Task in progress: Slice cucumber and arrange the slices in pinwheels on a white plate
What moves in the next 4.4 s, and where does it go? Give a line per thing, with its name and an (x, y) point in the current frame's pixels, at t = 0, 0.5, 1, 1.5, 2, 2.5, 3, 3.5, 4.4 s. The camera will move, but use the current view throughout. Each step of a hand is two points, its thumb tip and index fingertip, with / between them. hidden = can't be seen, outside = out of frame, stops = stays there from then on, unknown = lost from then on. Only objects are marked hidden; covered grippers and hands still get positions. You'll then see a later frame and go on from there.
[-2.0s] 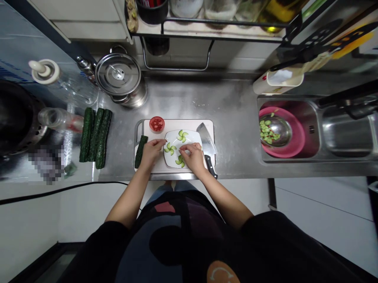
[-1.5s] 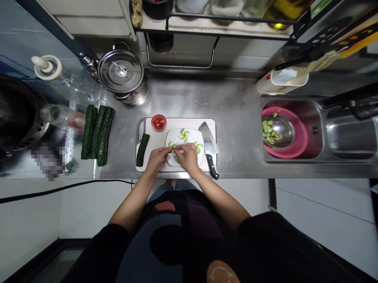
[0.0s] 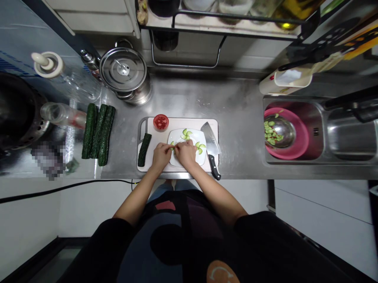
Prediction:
left hand: (169, 150)/(174, 147) (168, 149)/(173, 147) (169, 149)/(173, 147) (168, 149)/(173, 147) (168, 149)/(173, 147) (154, 129)/(155, 127) (153, 123)/(155, 122) (173, 131)/(171, 134) (183, 142)/(184, 143)
right hand: (176, 147)/(175, 149) (175, 148)/(174, 150) (176, 148)/(174, 149) (177, 149)/(174, 149) (178, 149)/(174, 149) (181, 148)/(177, 147) (182, 148)/(178, 147) (183, 144)/(179, 144) (187, 143)/(184, 144)

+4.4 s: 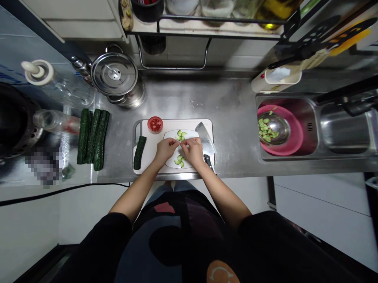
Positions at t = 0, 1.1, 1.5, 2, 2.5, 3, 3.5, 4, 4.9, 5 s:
left hand: (178, 143)/(179, 145) (179, 137)/(181, 139) (179, 137)/(180, 137) (178, 137)/(180, 137) (175, 139)/(178, 137) (174, 139)/(178, 138) (179, 135)/(180, 138) stops
right hand: (182, 144)/(179, 146) (185, 138)/(181, 138) (185, 138)/(181, 139) (185, 138)/(182, 139) (183, 139)/(181, 142) (179, 139)/(178, 143) (185, 137)/(182, 138) stops

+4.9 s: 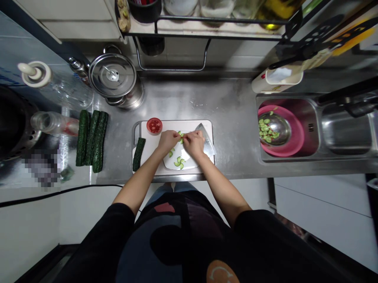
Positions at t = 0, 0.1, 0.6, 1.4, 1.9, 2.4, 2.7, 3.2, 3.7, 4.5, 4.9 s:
left hand: (178, 137)/(180, 138) (179, 137)/(180, 139) (170, 133)/(173, 133) (150, 127)/(150, 126) (149, 125)/(151, 126) (179, 162)/(177, 163) (181, 165)/(178, 166) (183, 167)/(180, 171) (178, 166)/(180, 166) stops
right hand: (185, 139)/(182, 140) (185, 139)/(182, 140) (185, 138)/(183, 139) (170, 158)/(168, 159) (170, 159)/(167, 160) (177, 165)/(177, 168) (180, 167)/(178, 169) (182, 170)/(180, 174) (183, 164)/(180, 166) stops

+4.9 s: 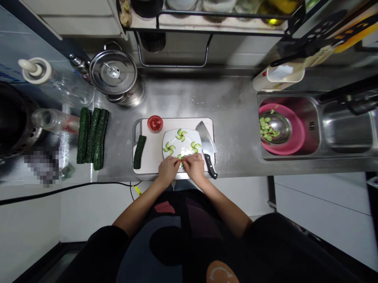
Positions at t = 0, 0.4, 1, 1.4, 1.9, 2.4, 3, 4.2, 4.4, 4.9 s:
left hand: (178, 162)/(180, 162) (178, 162)/(180, 161) (176, 162)/(179, 162) (174, 160)/(177, 160) (148, 128)/(148, 127) (151, 127)/(148, 125) (186, 157)/(184, 160) (190, 148)/(193, 147) stops
right hand: (183, 161)/(181, 162) (184, 162)/(181, 161) (186, 161)/(183, 161) (187, 161)/(184, 161) (189, 153)/(186, 153) (188, 153)/(185, 154) (185, 159)/(183, 162) (196, 148)/(194, 151) stops

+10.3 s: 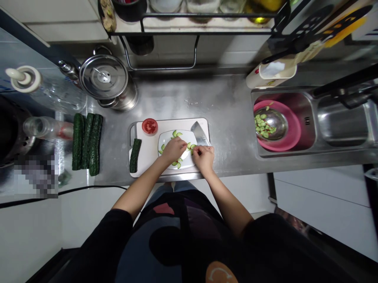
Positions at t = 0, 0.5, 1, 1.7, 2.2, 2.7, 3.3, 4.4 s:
white plate with cucumber pinwheels: (177, 149) (177, 149) (176, 151) (169, 153) (169, 154) (171, 149) (209, 143) (288, 161)
left hand: (184, 145)/(187, 147) (154, 154)/(153, 150) (159, 164)/(158, 157) (153, 168)/(151, 161) (154, 167)/(152, 161) (156, 164)/(152, 155) (159, 158)/(155, 151) (146, 155)/(143, 152)
right hand: (195, 150)/(193, 152) (202, 155)/(196, 148) (199, 155)/(193, 149) (192, 157)/(185, 152) (191, 159)/(187, 151) (187, 159)/(188, 148) (220, 159)/(224, 149) (279, 176)/(287, 173)

